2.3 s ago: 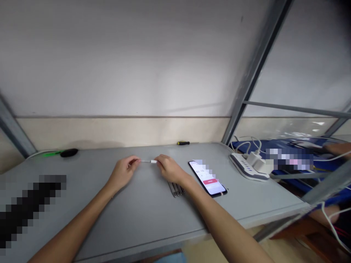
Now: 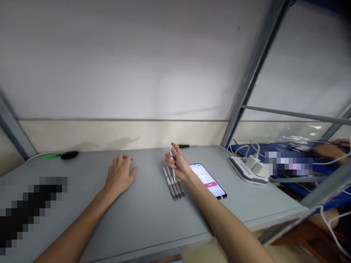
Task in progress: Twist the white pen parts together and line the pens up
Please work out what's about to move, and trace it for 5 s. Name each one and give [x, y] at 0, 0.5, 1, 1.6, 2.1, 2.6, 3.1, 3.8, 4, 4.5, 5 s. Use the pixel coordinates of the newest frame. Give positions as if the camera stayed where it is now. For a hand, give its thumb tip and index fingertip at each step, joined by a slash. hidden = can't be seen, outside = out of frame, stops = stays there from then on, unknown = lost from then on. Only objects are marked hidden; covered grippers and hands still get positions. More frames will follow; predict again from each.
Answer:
white pen with grey grip: [173, 164] [174, 163] [174, 165] [163, 172] [166, 186] stops
white pen with grey grip: hidden hidden hidden hidden hidden [134, 173] [149, 170] [148, 164] [149, 164] [147, 161] [149, 164]
left hand: [135, 166]/[132, 161] [132, 165]/[130, 161] [131, 164]/[130, 162] [131, 166]/[131, 164] [129, 171]/[128, 170] [132, 178]/[139, 172] [148, 172]/[148, 171] [137, 166]/[140, 170] [132, 168]/[138, 172] [137, 165]/[139, 170] [143, 167]/[144, 166]
right hand: [171, 147]/[170, 145] [172, 147]/[171, 144] [171, 146]/[172, 146] [156, 164]/[156, 160] [157, 174]/[157, 167] [156, 175]/[154, 168] [151, 170]/[151, 167] [158, 158]/[158, 169] [158, 159]/[161, 170] [156, 162]/[155, 159] [157, 162]/[158, 166]

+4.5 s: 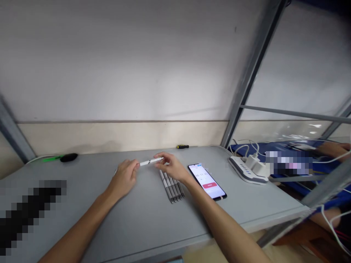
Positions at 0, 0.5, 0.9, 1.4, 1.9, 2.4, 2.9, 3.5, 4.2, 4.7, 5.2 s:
left hand: [137, 166]/[139, 171] [143, 168]/[144, 167] [141, 168]/[142, 172] [142, 167]/[143, 172] [143, 169]/[144, 172] [140, 167]/[146, 166] [138, 167]/[142, 166] [140, 168]/[143, 167] [142, 169]/[143, 171] [141, 168]/[143, 169] [140, 167]/[142, 168]
right hand: [156, 163]/[155, 161] [157, 164]/[158, 167] [155, 168]/[155, 166] [156, 166]/[156, 169] [159, 168]/[156, 166] [164, 163]/[161, 162] [164, 161]/[160, 160] [160, 164]/[156, 162] [156, 166]/[152, 165] [155, 165]/[155, 165] [156, 164]/[157, 168]

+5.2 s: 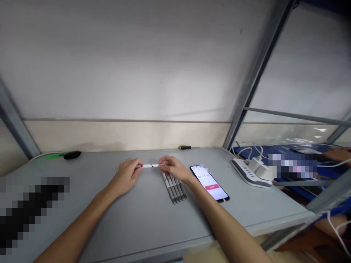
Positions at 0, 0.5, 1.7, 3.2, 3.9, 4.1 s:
white pen with grey grip: [148, 166] [147, 166] [149, 166] [151, 162] [174, 162] [174, 162]
left hand: [142, 167]/[144, 168] [143, 167]/[144, 168] [143, 167]/[144, 168] [144, 168]/[146, 165] [131, 168]/[132, 167] [127, 169]/[126, 167]
right hand: [158, 164]/[159, 168] [158, 164]/[159, 166] [157, 165]/[157, 169] [162, 158]/[162, 161] [173, 149]/[172, 143] [172, 150]/[171, 143]

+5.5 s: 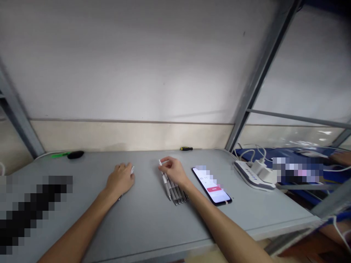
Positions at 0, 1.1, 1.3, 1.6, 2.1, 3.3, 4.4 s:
white pen with grey grip: [164, 178] [168, 190] stops
white pen with grey grip: [128, 180] [149, 173] [152, 167] [151, 166] [152, 167] [152, 168] [154, 170]
left hand: [132, 173]/[131, 172] [153, 173]/[150, 176] [149, 169]/[149, 173] [146, 167]/[148, 169] [142, 170]/[144, 176] [147, 169]/[148, 173] [149, 170]/[149, 175]
right hand: [160, 167]/[160, 163] [157, 166]/[158, 175] [160, 165]/[160, 165] [161, 162]/[160, 173] [162, 160]/[164, 173] [160, 166]/[161, 172] [161, 170]/[159, 169]

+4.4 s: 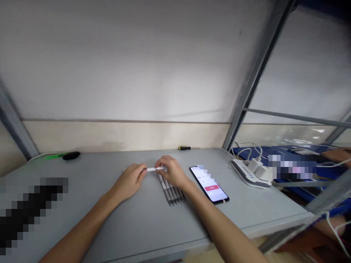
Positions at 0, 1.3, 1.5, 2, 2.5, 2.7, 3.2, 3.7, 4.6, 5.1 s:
white pen with grey grip: [151, 169] [153, 164] [153, 158] [153, 162] [151, 169] stops
left hand: [146, 170]/[146, 175] [144, 168]/[150, 165] [141, 164]/[147, 162] [142, 167]/[147, 165] [146, 170]/[147, 172] [146, 171]/[147, 174] [148, 172]/[149, 173] [143, 169]/[143, 173] [145, 169]/[145, 169] [146, 169]/[145, 167]
right hand: [159, 170]/[156, 169] [160, 165]/[158, 164] [163, 158]/[161, 158] [162, 162]/[156, 161] [156, 168]/[150, 168] [156, 170]/[149, 171] stops

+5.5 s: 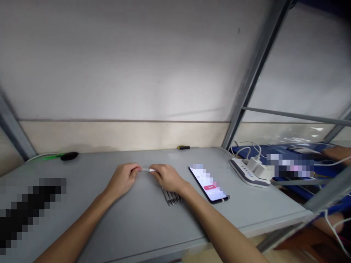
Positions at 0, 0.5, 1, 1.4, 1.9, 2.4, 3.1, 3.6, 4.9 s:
white pen with grey grip: [151, 170] [150, 167] [171, 161] [169, 162] [170, 163] [173, 163] [176, 165] stops
left hand: [140, 168]/[141, 175] [138, 166]/[141, 166] [126, 168]/[125, 165] [123, 172]/[122, 171] [123, 174]/[123, 172] stops
right hand: [152, 172]/[150, 173] [154, 170]/[153, 171] [169, 150]/[167, 151] [167, 153]/[166, 144] [168, 151]/[167, 144] [172, 148]/[172, 145] [178, 149]/[181, 159] [182, 147]/[185, 159] [184, 146]/[186, 158]

